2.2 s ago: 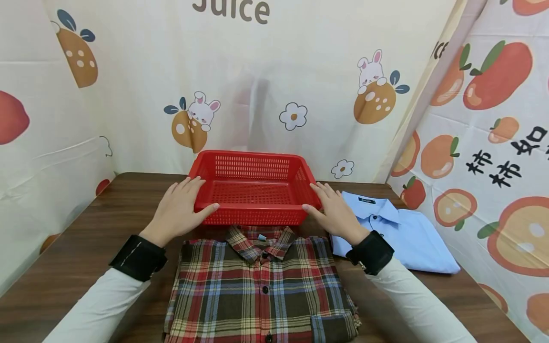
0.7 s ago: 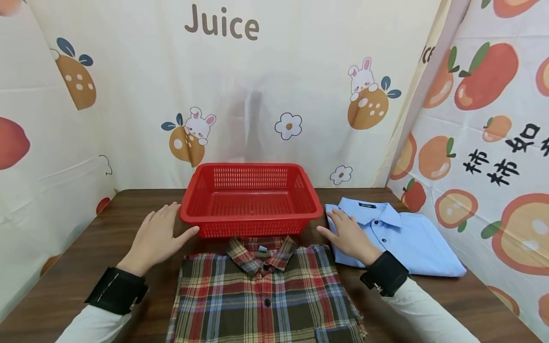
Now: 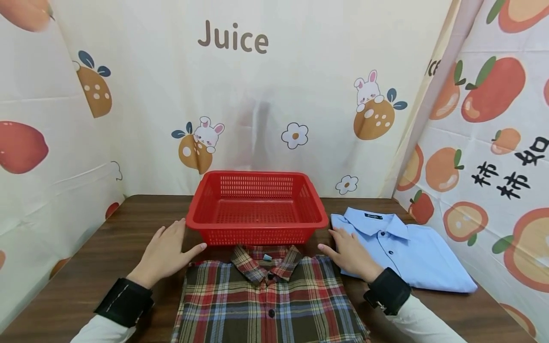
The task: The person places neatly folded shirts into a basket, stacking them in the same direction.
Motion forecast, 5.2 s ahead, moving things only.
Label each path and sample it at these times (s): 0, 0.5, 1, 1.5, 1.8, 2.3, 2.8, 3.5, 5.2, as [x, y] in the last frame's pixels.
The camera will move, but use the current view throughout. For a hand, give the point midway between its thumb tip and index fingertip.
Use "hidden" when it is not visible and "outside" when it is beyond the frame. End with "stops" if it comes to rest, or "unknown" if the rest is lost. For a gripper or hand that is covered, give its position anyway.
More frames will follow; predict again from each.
left hand: [195, 233] [201, 244] [208, 263] [212, 269] [213, 270] [202, 266] [197, 277] [196, 290] [187, 297]
right hand: [326, 239] [321, 248] [314, 262] [311, 264] [311, 264] [317, 257] [325, 269] [331, 280] [344, 292]

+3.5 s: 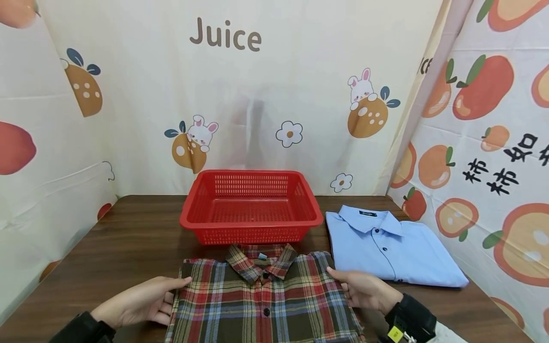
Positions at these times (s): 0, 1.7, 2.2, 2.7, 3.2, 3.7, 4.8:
folded plaid shirt: [266, 303] [265, 308] [265, 304] [261, 243] [253, 188] [251, 196] [251, 203]
left hand: [191, 290] [182, 297] unknown
right hand: [325, 278] [339, 289] [350, 275] [338, 213] [309, 172] [300, 178] [301, 182]

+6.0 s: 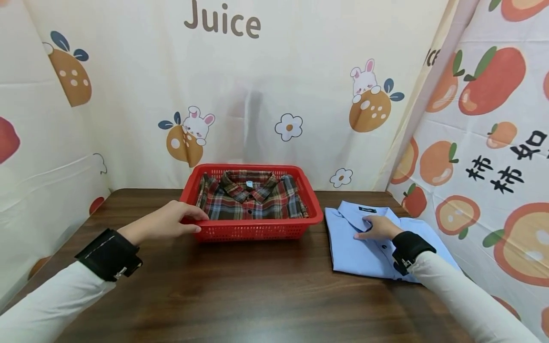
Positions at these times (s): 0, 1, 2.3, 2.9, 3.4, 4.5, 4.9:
folded light blue shirt: [389, 242] [386, 263] [340, 300] [296, 304] [283, 305] [275, 303] [274, 303]
left hand: [202, 227] [202, 227] [201, 225] [201, 226] [202, 227] [216, 251] [218, 258]
right hand: [361, 230] [355, 251] [311, 294] [268, 305] [251, 310] [280, 263] [298, 257]

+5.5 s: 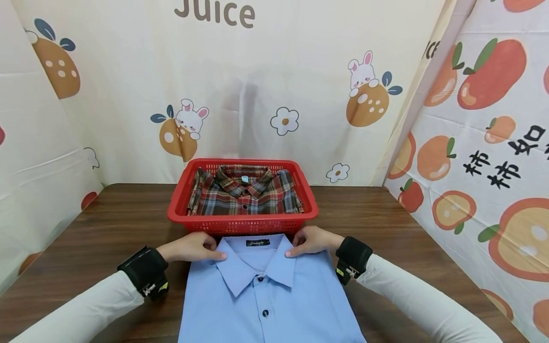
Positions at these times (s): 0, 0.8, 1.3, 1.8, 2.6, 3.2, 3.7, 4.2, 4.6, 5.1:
left hand: [216, 260] [212, 262] [207, 258] [205, 263] [204, 268] [203, 271] [203, 273] [203, 279] stops
right hand: [294, 255] [299, 256] [305, 255] [312, 254] [317, 258] [317, 261] [318, 263] [321, 269] stops

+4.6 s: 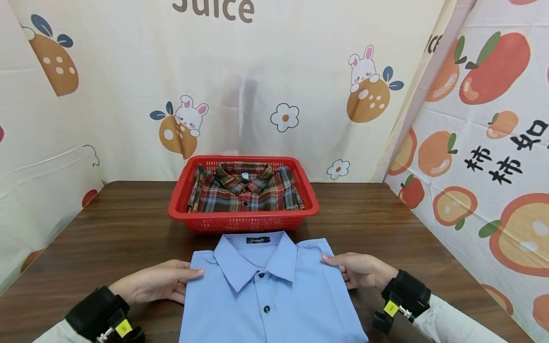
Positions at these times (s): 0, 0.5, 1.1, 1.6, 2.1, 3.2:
left hand: [203, 277] [202, 275] [200, 272] [200, 268] [199, 273] [185, 269]

